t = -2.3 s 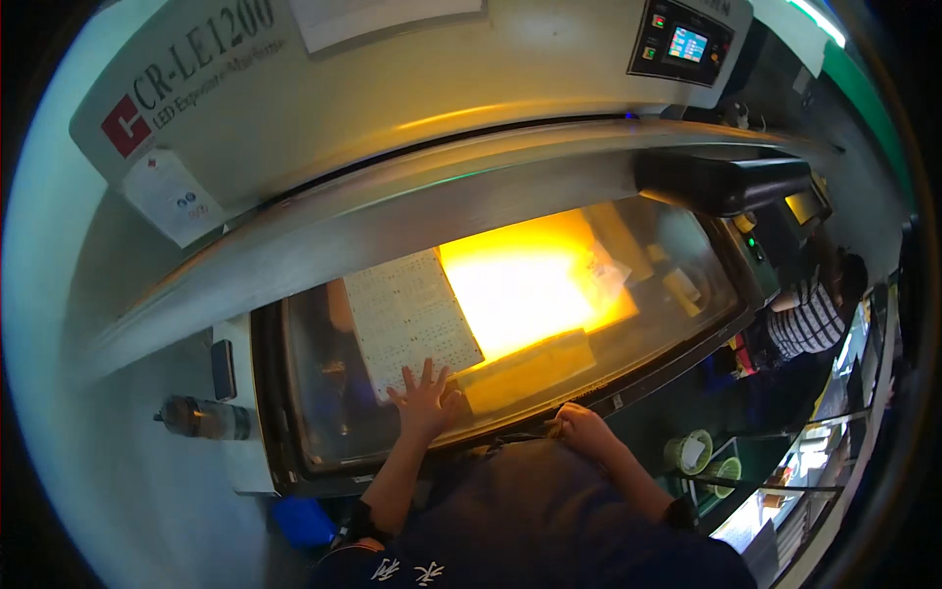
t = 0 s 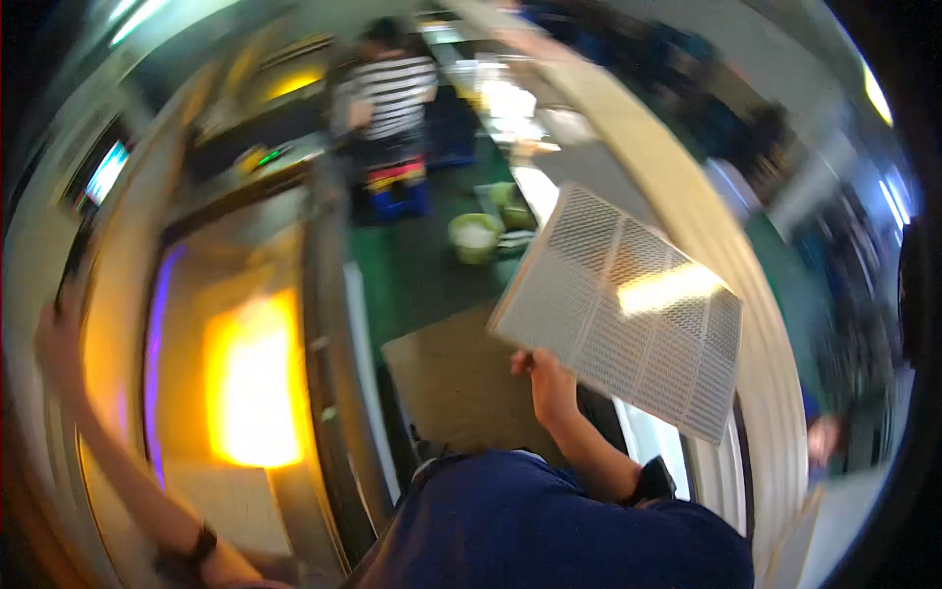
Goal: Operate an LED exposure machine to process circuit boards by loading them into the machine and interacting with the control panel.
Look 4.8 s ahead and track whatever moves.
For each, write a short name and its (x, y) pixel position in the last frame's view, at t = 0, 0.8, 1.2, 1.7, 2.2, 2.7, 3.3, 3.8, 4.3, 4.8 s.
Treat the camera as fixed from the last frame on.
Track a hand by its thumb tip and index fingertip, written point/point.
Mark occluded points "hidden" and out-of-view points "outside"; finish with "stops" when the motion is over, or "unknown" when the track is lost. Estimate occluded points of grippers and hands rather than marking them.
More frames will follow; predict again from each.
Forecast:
gray patterned circuit board: (618, 309) (222, 379) (216, 386) (210, 393) stops
upper exposure frame with clear lid and black handle: (115, 317) (107, 336) (188, 360) (248, 382) (240, 407) stops
yellow squeegee: (304, 410) (304, 410) (304, 410) (304, 410) (304, 410) (304, 410) (304, 410) (311, 407) (318, 401) (373, 408)
left hand: (65, 282)/(54, 291) (60, 273)/(56, 281) (172, 356)/(169, 370) (371, 376)/(375, 400) (370, 388)/(381, 403) (353, 379)/(365, 389) (397, 454)/(398, 460) (360, 439)/(353, 451) (371, 433)/(361, 445) (419, 439)/(410, 437)
right hand: (541, 356)/(527, 358) (283, 360)/(259, 346) (266, 376)/(245, 365) (338, 245)/(336, 249) (199, 195)/(190, 196) (126, 179)/(112, 174) (271, 291)/(247, 289) (301, 294)/(271, 291) (430, 319)/(394, 301) (462, 295)/(434, 274)

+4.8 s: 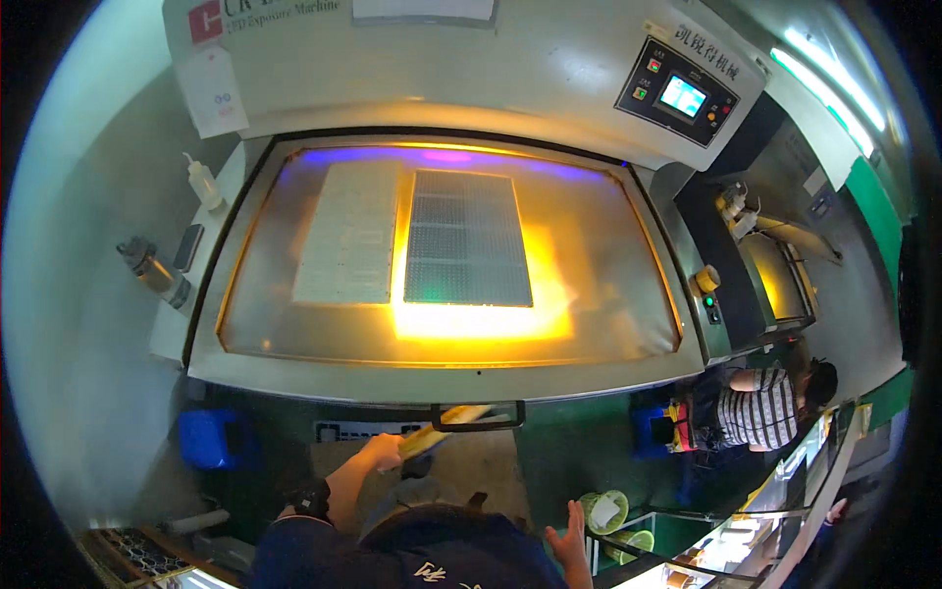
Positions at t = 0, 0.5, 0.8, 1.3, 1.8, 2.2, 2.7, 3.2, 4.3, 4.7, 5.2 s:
yellow squeegee: (439, 428) (455, 441) (382, 371) (374, 208) (372, 175) (360, 248) (416, 379) (478, 202) (506, 356) (511, 345) (465, 331)
left hand: (400, 457)/(404, 447) (362, 448)/(379, 430) (303, 377)/(321, 354) (321, 213)/(337, 195) (319, 175)/(337, 161) (307, 253)/(322, 235) (330, 393)/(357, 362) (432, 193)/(449, 183) (449, 365)/(464, 334) (449, 364)/(465, 333) (409, 319)/(427, 296)
right hand: (543, 528)/(571, 499) (547, 449)/(533, 423) (456, 380)/(442, 358) (423, 219)/(416, 206) (416, 181)/(407, 162) (418, 260)/(409, 236) (483, 383)/(469, 358) (539, 206)/(522, 191) (671, 330)/(684, 321) (683, 322)/(700, 312) (538, 321)/(519, 298)

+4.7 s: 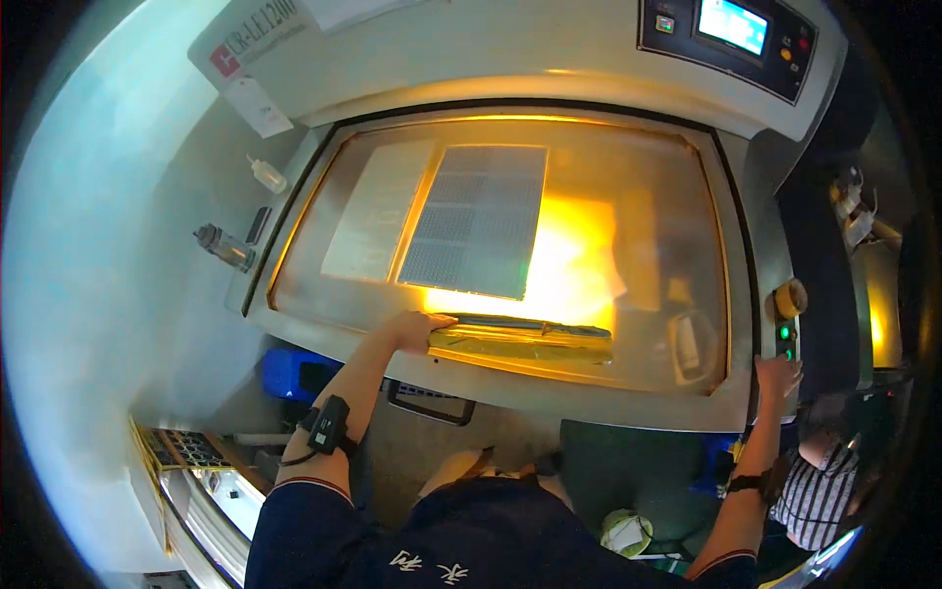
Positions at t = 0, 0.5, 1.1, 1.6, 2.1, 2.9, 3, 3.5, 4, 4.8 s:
lower exposure frame with clear lid and black handle: hidden hidden hidden hidden hidden (481, 188) (467, 190) (415, 245) (206, 206) (312, 145)
yellow squeegee: (520, 340) (474, 325) (517, 141) (465, 332) (482, 346) (517, 361) (517, 361) (517, 361) (517, 361) hidden
green circuit board: hidden hidden hidden hidden hidden (394, 158) (394, 158) (394, 158) (394, 196) (397, 270)
left hand: (426, 349)/(455, 321) (399, 300)/(424, 278) (454, 150)/(467, 136) (398, 287)/(417, 267) (418, 381)/(411, 336) (371, 415)/(372, 405) (346, 402)/(353, 391) (279, 350)/(296, 348) (194, 254)/(216, 222) (168, 204)/(194, 180)
right hand: (751, 355)/(778, 346) (529, 322)/(514, 291) (550, 146)/(528, 131) (512, 309)/(499, 282) (541, 364)/(525, 329) (468, 319)/(472, 292) (449, 304)/(461, 284) (423, 389)/(449, 391) (300, 320)/(297, 302) (457, 278)/(488, 265)

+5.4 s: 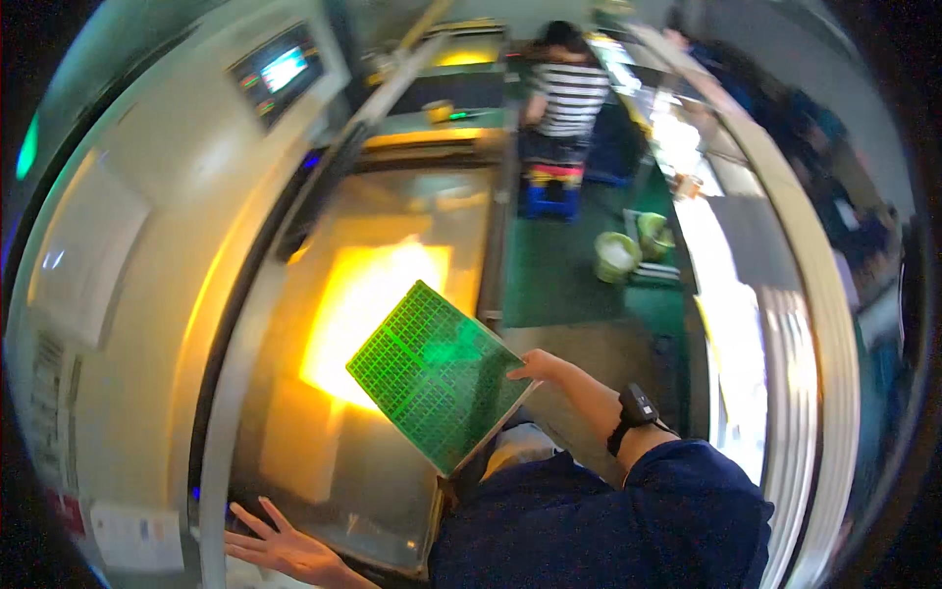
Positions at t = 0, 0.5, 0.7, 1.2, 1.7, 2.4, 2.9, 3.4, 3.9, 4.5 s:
green circuit board: (439, 377) (764, 437) (781, 457) (777, 463) (777, 463) (777, 463) (777, 463) (777, 463) hidden hidden
long green circuit board: hidden hidden hidden hidden hidden hidden hidden (842, 469) (803, 396) (465, 417)
left hand: (264, 567)/(225, 530) (494, 495)/(498, 490) (521, 482)/(522, 487) (585, 467)/(578, 479) (560, 446)/(547, 454) (529, 425)/(524, 424) (537, 421)/(541, 425) (556, 436)/(553, 437) (703, 389)/(712, 400) (457, 461)/(443, 456)
right hand: (507, 379)/(516, 371) (700, 466)/(691, 463) (730, 471)/(720, 466) (649, 484)/(642, 478) (659, 479)/(654, 471) (671, 457)/(666, 446) (715, 465)/(713, 451) (811, 426)/(803, 414) (721, 506)/(708, 516) (642, 454)/(632, 447)

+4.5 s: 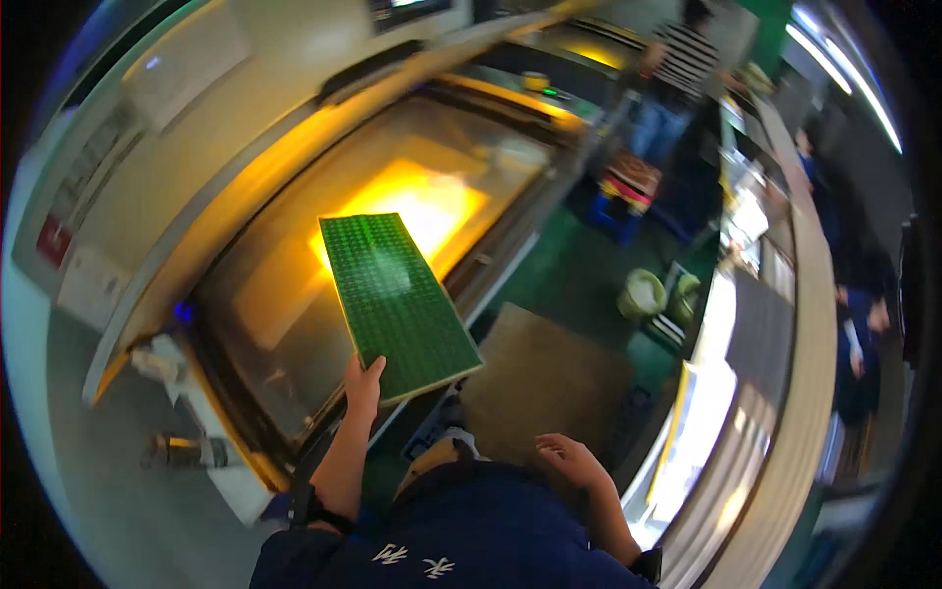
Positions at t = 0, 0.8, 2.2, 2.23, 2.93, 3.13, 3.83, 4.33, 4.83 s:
lower exposure frame with clear lid and black handle: (272, 169) (272, 169) (272, 169) (272, 169) (373, 210) (369, 221) (370, 239) stops
yellow squeegee: hidden (435, 254) (435, 254) (435, 254) hidden hidden (446, 268) (509, 270) (513, 279)
long green circuit board: (395, 305) (297, 294) (290, 277) (292, 276) (291, 284) stops
left hand: (376, 355)/(369, 346) (351, 343)/(330, 329) (379, 329)/(354, 311) (377, 333)/(352, 315) (444, 319)/(416, 304) (447, 314)/(419, 297) (439, 325)/(414, 310) (432, 324)/(410, 308) (474, 310)/(449, 292)
right hand: (541, 453)/(538, 442) (399, 103)/(396, 53) (511, 339)/(509, 333) (520, 352)/(517, 347) (536, 345)/(539, 348) (526, 310)/(527, 311) (491, 282)/(485, 276) (553, 284)/(537, 282) (563, 257)/(540, 260)

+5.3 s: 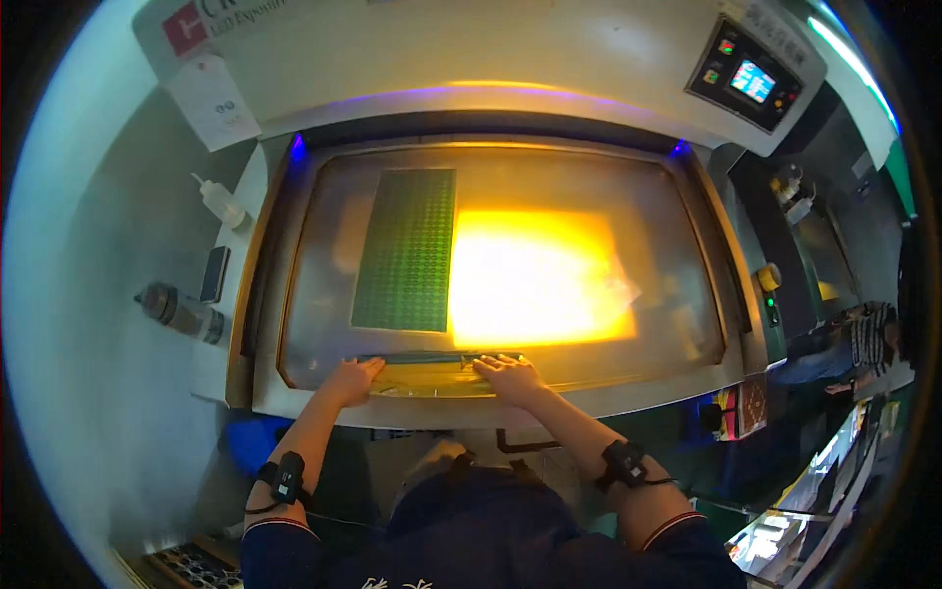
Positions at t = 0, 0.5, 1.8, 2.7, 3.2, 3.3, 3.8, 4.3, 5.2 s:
yellow squeegee: (434, 375) (434, 178) (547, 380) (574, 366) (451, 341) (440, 277) (462, 157) (436, 327) (493, 350)
left hand: (366, 376)/(382, 355) (382, 195)/(401, 179) (474, 400)/(484, 374) (510, 398)/(517, 360) (388, 353)/(405, 329) (386, 291)/(398, 275) (407, 171)/(414, 160) (367, 315)/(383, 299) (446, 357)/(445, 336)
right hand: (496, 379)/(480, 359) (491, 191)/(473, 176) (596, 379)/(585, 360) (746, 324)/(763, 316) (508, 349)/(496, 322) (500, 289)/(483, 270) (509, 166)/(491, 149) (481, 341)/(467, 320) (517, 538)/(532, 529)

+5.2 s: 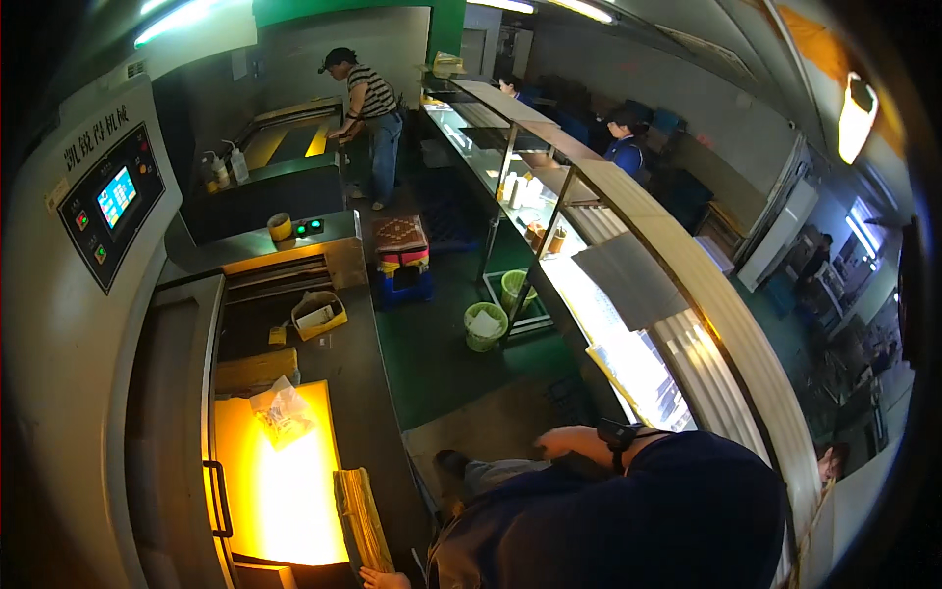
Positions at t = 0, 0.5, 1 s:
upper exposure frame with clear lid and black handle: (174, 434) (230, 481) (286, 455)
left hand: (381, 564)/(360, 567) (341, 566)/(333, 539) (419, 556)/(432, 541)
right hand: (544, 458)/(531, 447) (542, 391)/(534, 391) (449, 460)/(439, 472)

